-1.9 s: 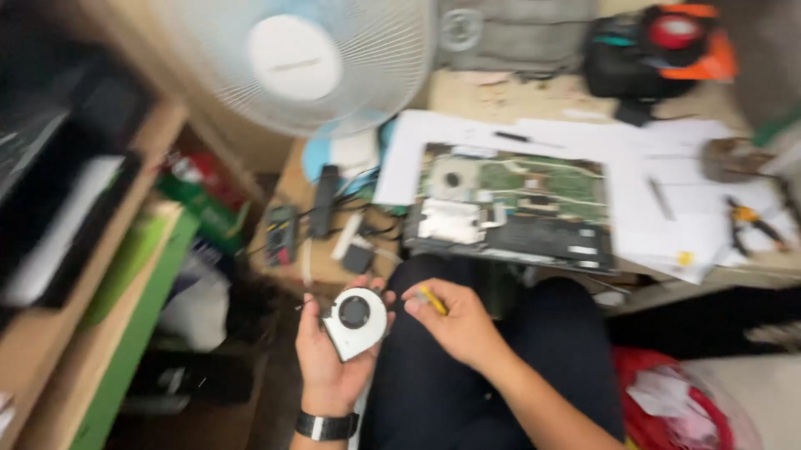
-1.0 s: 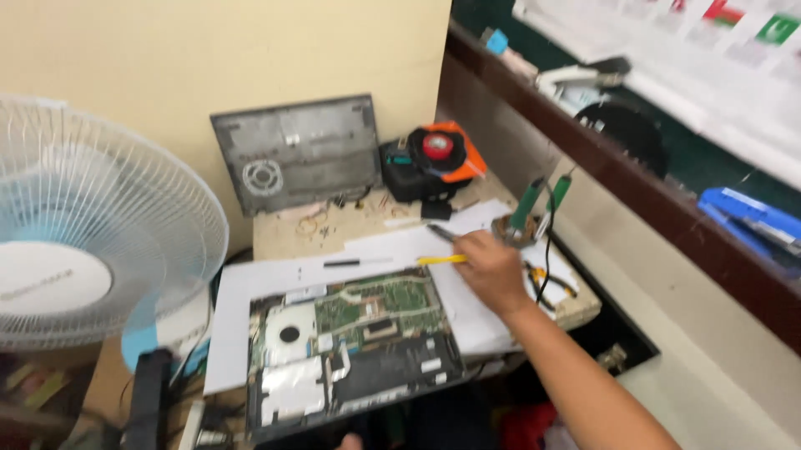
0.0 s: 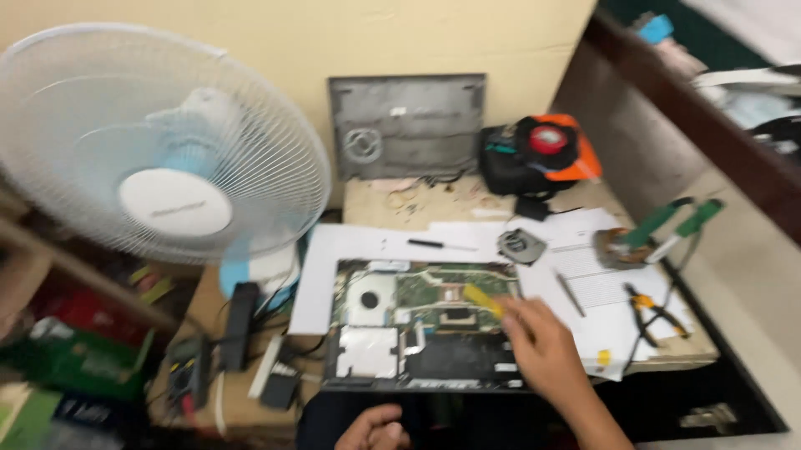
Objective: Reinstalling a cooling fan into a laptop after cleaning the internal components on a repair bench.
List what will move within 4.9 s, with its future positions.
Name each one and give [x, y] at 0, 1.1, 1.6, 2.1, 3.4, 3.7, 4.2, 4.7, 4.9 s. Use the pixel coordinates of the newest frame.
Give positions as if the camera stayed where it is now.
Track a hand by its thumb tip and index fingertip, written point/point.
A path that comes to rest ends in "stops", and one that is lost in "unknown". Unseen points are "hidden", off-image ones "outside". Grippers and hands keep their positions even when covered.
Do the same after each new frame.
yellow cleaning brush: [489, 302] [534, 355] [556, 356] [587, 384] [413, 355] [414, 368] [433, 344] stops
opened laptop with exposed motherboard: [425, 325] [422, 328] [436, 333] [459, 356] [464, 362] stops
left hand: [398, 427]/[401, 414] [316, 369]/[322, 370] [328, 390]/[323, 381] [362, 436]/[361, 414] stops
right hand: [508, 319]/[495, 300] [525, 364]/[528, 345] [542, 369]/[553, 350] [570, 395]/[583, 373] [434, 368]/[418, 352] [434, 374]/[420, 365] [445, 364]/[436, 340] [447, 359]/[440, 349] [450, 365]/[444, 352]

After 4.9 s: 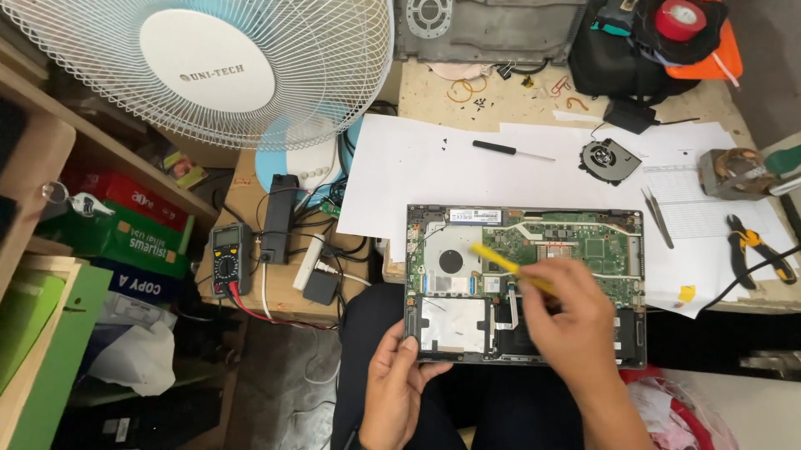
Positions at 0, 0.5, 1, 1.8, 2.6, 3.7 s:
yellow cleaning brush: [507, 265] [489, 282] [478, 285] [461, 262] [513, 254] [499, 283]
right hand: [522, 285]/[518, 271] [514, 299]/[500, 276] [497, 298]/[483, 280] [481, 278]/[470, 259] [532, 270]/[530, 256] [521, 296]/[510, 282]

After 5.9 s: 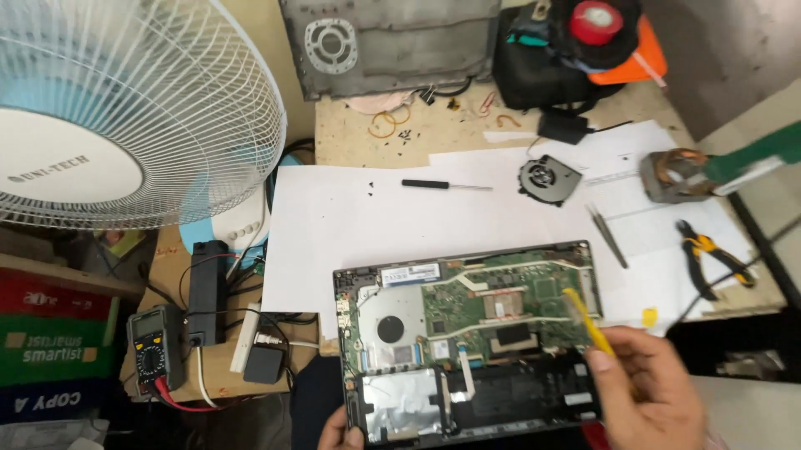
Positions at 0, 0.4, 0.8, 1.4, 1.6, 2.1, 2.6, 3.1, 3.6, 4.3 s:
yellow cleaning brush: [592, 329] [533, 404] [505, 395] [466, 347] [467, 319] [514, 360] [522, 384] [509, 387] [503, 389] [470, 337]
opened laptop with exposed motherboard: [468, 346] [464, 335] [466, 334] stops
left hand: [355, 427]/[357, 405] [353, 416]/[354, 392] [351, 419]/[341, 394] [351, 413]/[350, 387] [350, 412]/[348, 390] [353, 411]/[349, 390] [353, 413]/[353, 389] [356, 413]/[358, 390] [355, 415]/[357, 390] [355, 416]/[350, 390]
right hand: [597, 349]/[604, 333] [544, 422]/[541, 402] [518, 413]/[510, 392] [486, 358]/[475, 352] [485, 337]/[476, 321] [525, 380]/[511, 365] [537, 399]/[524, 391] [525, 402]/[514, 392] [519, 405]/[508, 390] [488, 358]/[480, 341]

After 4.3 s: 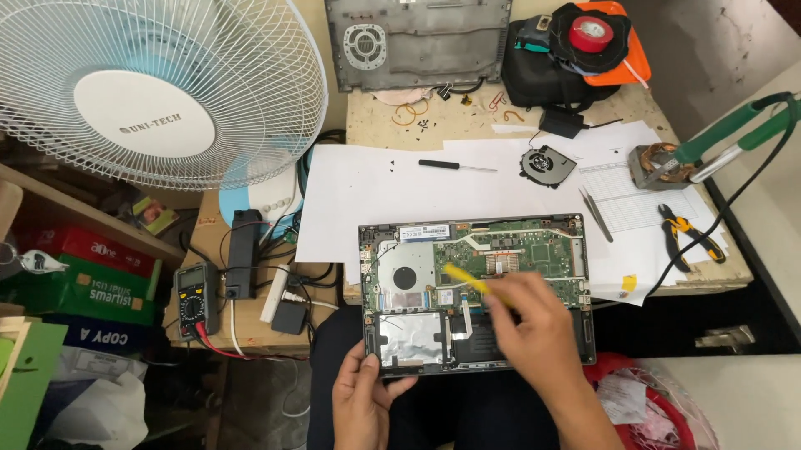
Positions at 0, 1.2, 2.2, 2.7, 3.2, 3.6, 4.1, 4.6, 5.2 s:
yellow cleaning brush: [474, 283] [492, 322] [494, 304] [499, 306] [498, 306] [500, 316] [492, 370] [487, 375] [556, 373]
right hand: [488, 300]/[483, 285] [533, 325]/[503, 268] [534, 310]/[505, 256] [541, 315]/[507, 257] [541, 315]/[508, 256] [539, 320]/[506, 266] [535, 365]/[496, 315] [529, 369]/[493, 316] [561, 359]/[539, 317]

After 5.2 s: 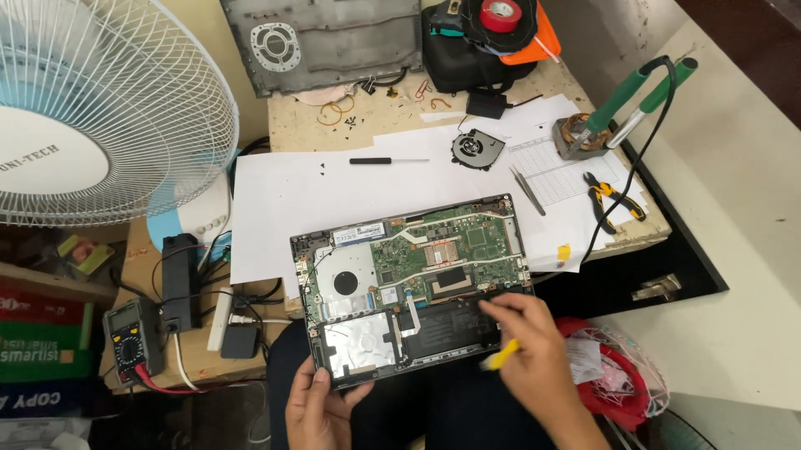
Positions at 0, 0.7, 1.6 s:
yellow cleaning brush: [504, 354] [528, 338] [526, 296]
right hand: [508, 339]/[483, 301] [512, 318]/[534, 351] [543, 310]/[536, 286]

